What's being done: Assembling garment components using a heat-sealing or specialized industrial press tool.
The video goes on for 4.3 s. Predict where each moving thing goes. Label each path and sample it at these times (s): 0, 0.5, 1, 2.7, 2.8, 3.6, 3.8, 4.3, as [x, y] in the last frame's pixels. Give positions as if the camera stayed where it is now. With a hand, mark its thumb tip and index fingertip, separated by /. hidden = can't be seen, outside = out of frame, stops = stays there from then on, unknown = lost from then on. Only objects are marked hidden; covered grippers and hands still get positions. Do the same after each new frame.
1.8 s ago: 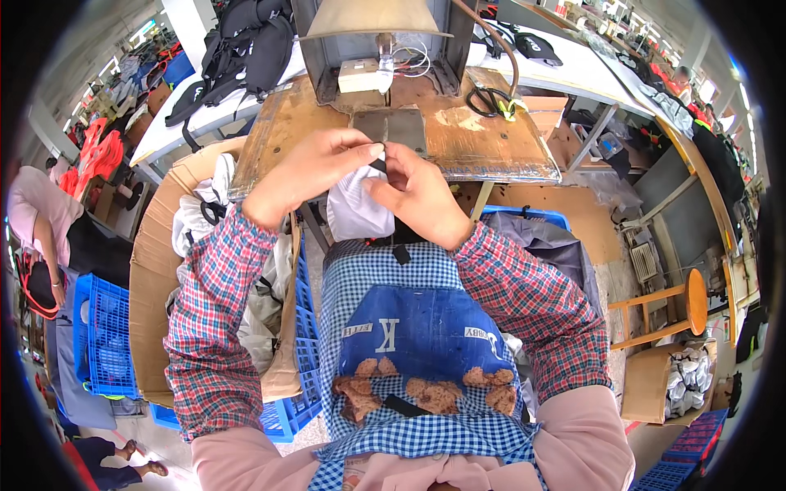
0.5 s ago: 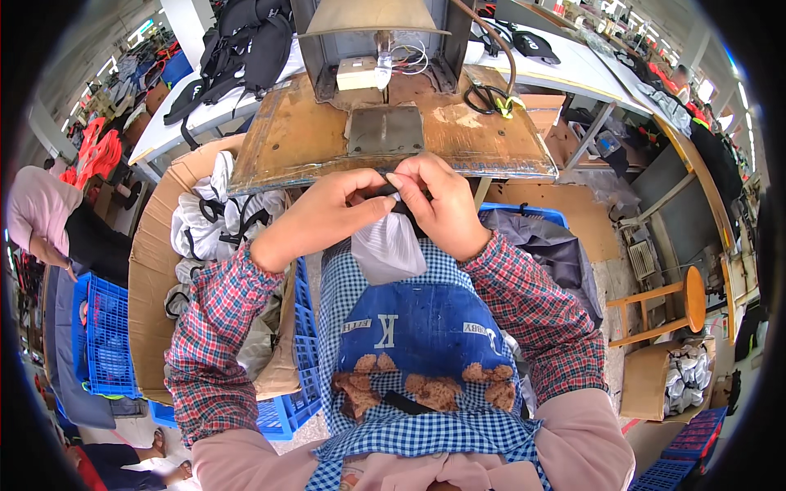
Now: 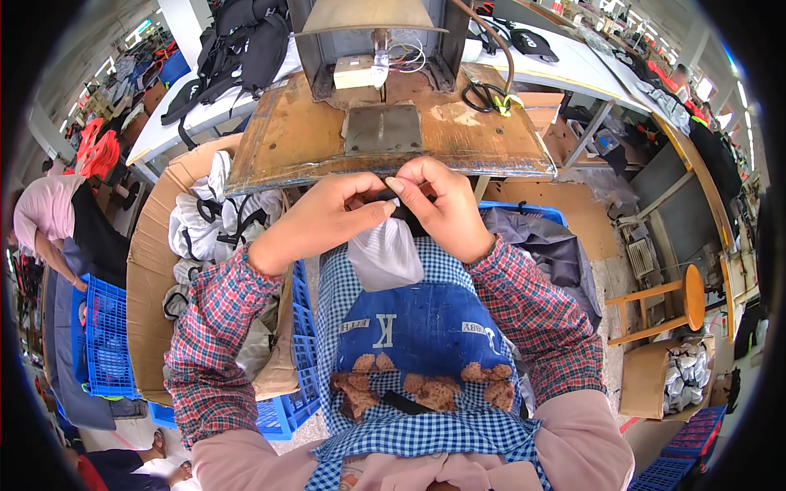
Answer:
white mesh pouch with black trim: hidden hidden hidden [179, 222] [179, 218] [215, 228] [297, 259] [353, 294]
left hand: [390, 212]/[387, 209] [387, 200]/[369, 205] [367, 201]/[367, 188] [202, 231]/[204, 222] [199, 227]/[201, 215] [183, 215]/[184, 205] [261, 234]/[266, 228] [373, 277]/[352, 248]
right hand: [395, 187]/[402, 182] [405, 185]/[407, 180] [425, 197]/[415, 194] [437, 252]/[432, 242] [440, 254]/[435, 243] [394, 263]/[389, 245] [357, 261]/[351, 232] [373, 266]/[372, 264]

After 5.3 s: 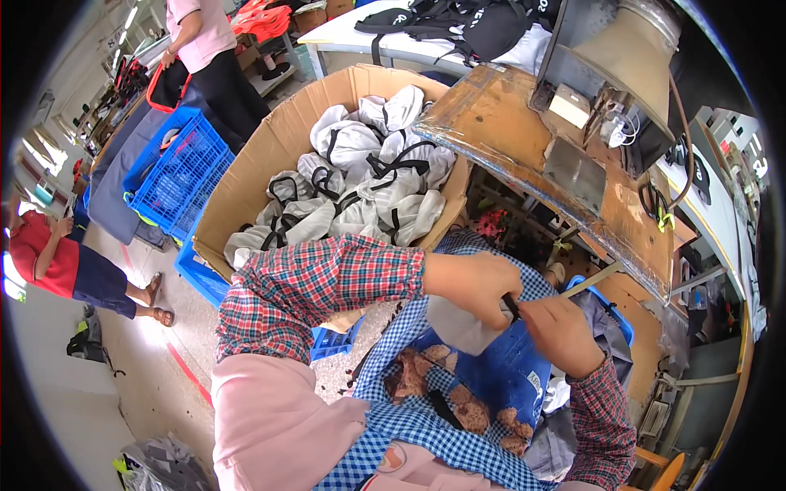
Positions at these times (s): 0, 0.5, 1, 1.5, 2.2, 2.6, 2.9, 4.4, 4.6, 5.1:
white mesh pouch with black trim: [467, 324] [514, 244] [530, 177] [546, 160] [543, 157] [537, 154] [539, 155] [521, 255] [523, 238] [548, 191]
left hand: [500, 326]/[501, 303] [555, 222]/[553, 219] [560, 157]/[553, 158] [579, 134]/[575, 142] [579, 137]/[576, 143] [569, 134]/[572, 137] [568, 135]/[576, 139] [553, 220]/[553, 223] [561, 214]/[555, 216] [582, 156]/[577, 160]
right hand: [529, 326]/[521, 308] [582, 237]/[581, 232] [595, 177]/[589, 175] [602, 154]/[596, 156] [606, 152]/[599, 152] [608, 150]/[600, 149] [610, 152]/[604, 152] [574, 225]/[559, 229] [579, 220]/[567, 226] [599, 168]/[589, 172]

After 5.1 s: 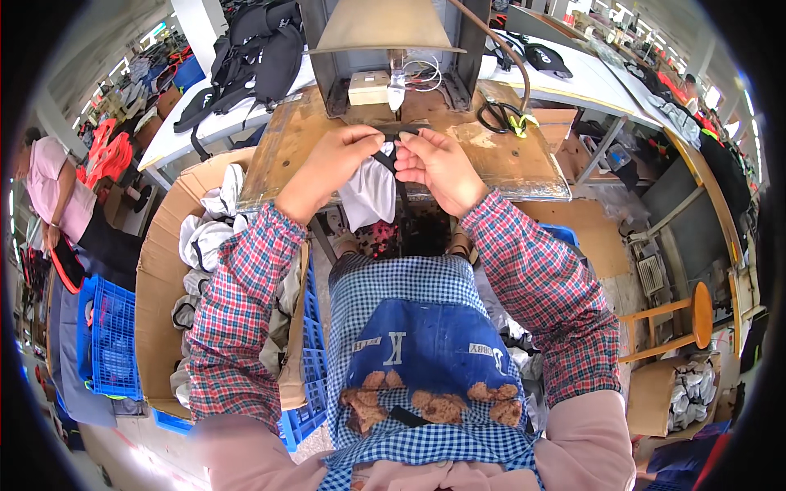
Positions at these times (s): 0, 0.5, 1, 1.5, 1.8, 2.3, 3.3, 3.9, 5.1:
white mesh pouch with black trim: [368, 190] [374, 169] [376, 167] [378, 168] [380, 168] [362, 190] [431, 308] [434, 297] [377, 237]
left hand: [380, 138]/[383, 142] [380, 119]/[386, 123] [381, 116]/[385, 117] [379, 114]/[388, 118] [381, 114]/[389, 118] [360, 135]/[367, 141] [403, 260]/[409, 254] [425, 248]/[416, 249] [388, 209]/[376, 203]
right hand: [404, 136]/[398, 146] [405, 116]/[400, 123] [406, 111]/[398, 119] [405, 111]/[396, 118] [407, 109]/[399, 119] [417, 133]/[412, 144] [449, 261]/[431, 246] [451, 247]/[452, 220] [419, 176]/[415, 189]

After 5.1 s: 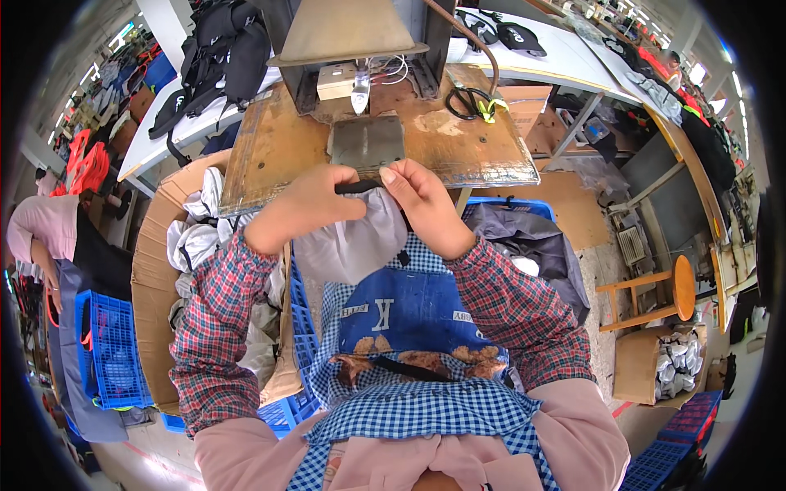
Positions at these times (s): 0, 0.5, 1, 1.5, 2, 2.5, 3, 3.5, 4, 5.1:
white mesh pouch with black trim: [350, 233] [330, 180] [327, 165] [329, 180] [524, 217] [503, 285] hidden hidden hidden hidden
white mesh pouch with black trim: hidden hidden hidden hidden hidden hidden hidden [277, 270] [299, 255] [361, 295]
left hand: [358, 208]/[348, 201] [346, 147]/[335, 128] [324, 140]/[338, 126] [342, 153]/[344, 148] [298, 267]/[300, 232] [241, 283]/[237, 268] [251, 269]/[244, 258] [275, 264]/[267, 261] [287, 254]/[287, 252] [343, 270]/[350, 267]
right hand: [385, 174]/[382, 186] [374, 126]/[364, 142] [370, 111]/[357, 125] [372, 126]/[361, 138] [548, 222]/[541, 217] [497, 287]/[500, 284] [492, 267]/[490, 261] [408, 221]/[408, 197] [356, 259]/[341, 254] [396, 249]/[378, 222]

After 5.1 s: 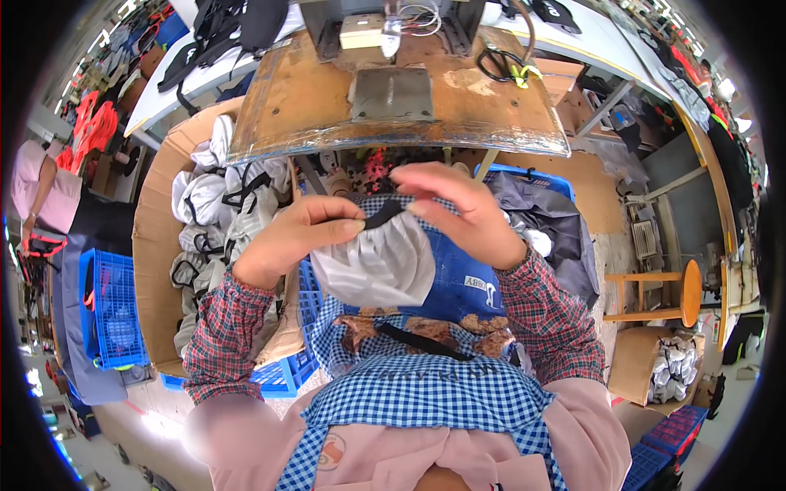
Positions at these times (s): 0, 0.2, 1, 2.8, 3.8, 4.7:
white mesh pouch with black trim: [375, 258] [366, 290] [361, 280] [335, 119] [336, 98] [339, 157]
left hand: [356, 229]/[365, 226] [349, 243]/[357, 244] [375, 250]/[389, 236] [349, 109]/[359, 100] [360, 83]/[361, 82] [354, 128]/[377, 117]
right hand: [418, 210]/[400, 179] [404, 250]/[385, 232] [405, 239]/[402, 224] [395, 88]/[395, 90] [401, 67]/[398, 72] [389, 106]/[380, 115]

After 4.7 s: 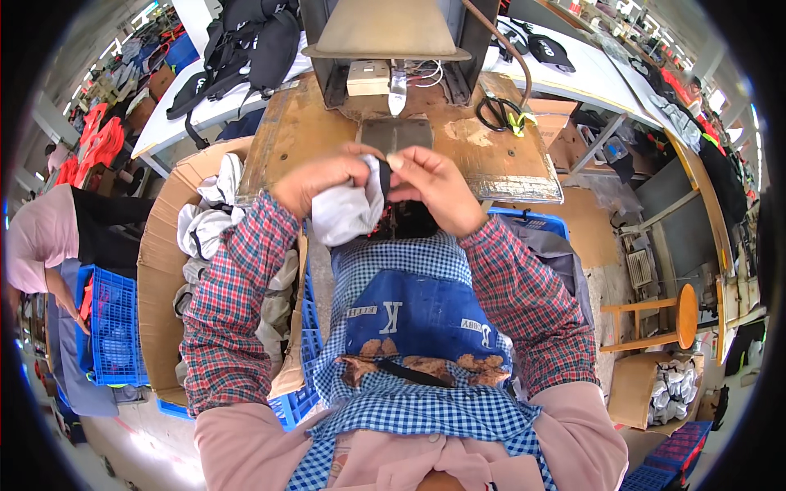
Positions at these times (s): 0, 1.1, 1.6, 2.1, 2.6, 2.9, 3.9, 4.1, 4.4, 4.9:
white mesh pouch with black trim: [348, 206] [359, 269] [361, 228] [365, 177] [369, 170] [370, 169] [356, 190] [353, 196] [359, 186] [360, 167]
left hand: [363, 179]/[384, 168] [374, 218]/[381, 203] [384, 184]/[381, 186] [387, 133]/[385, 134] [383, 120]/[388, 129] [380, 121]/[387, 129] [365, 136]/[370, 141] [364, 141]/[371, 146] [375, 138]/[378, 137] [377, 119]/[380, 123]
right hand: [396, 159]/[388, 167] [397, 214]/[390, 217] [408, 177]/[403, 184] [405, 127]/[400, 133] [407, 117]/[400, 125] [406, 116]/[399, 124] [426, 147]/[418, 158] [406, 160]/[398, 159] [400, 143]/[393, 141] [401, 126]/[394, 125]

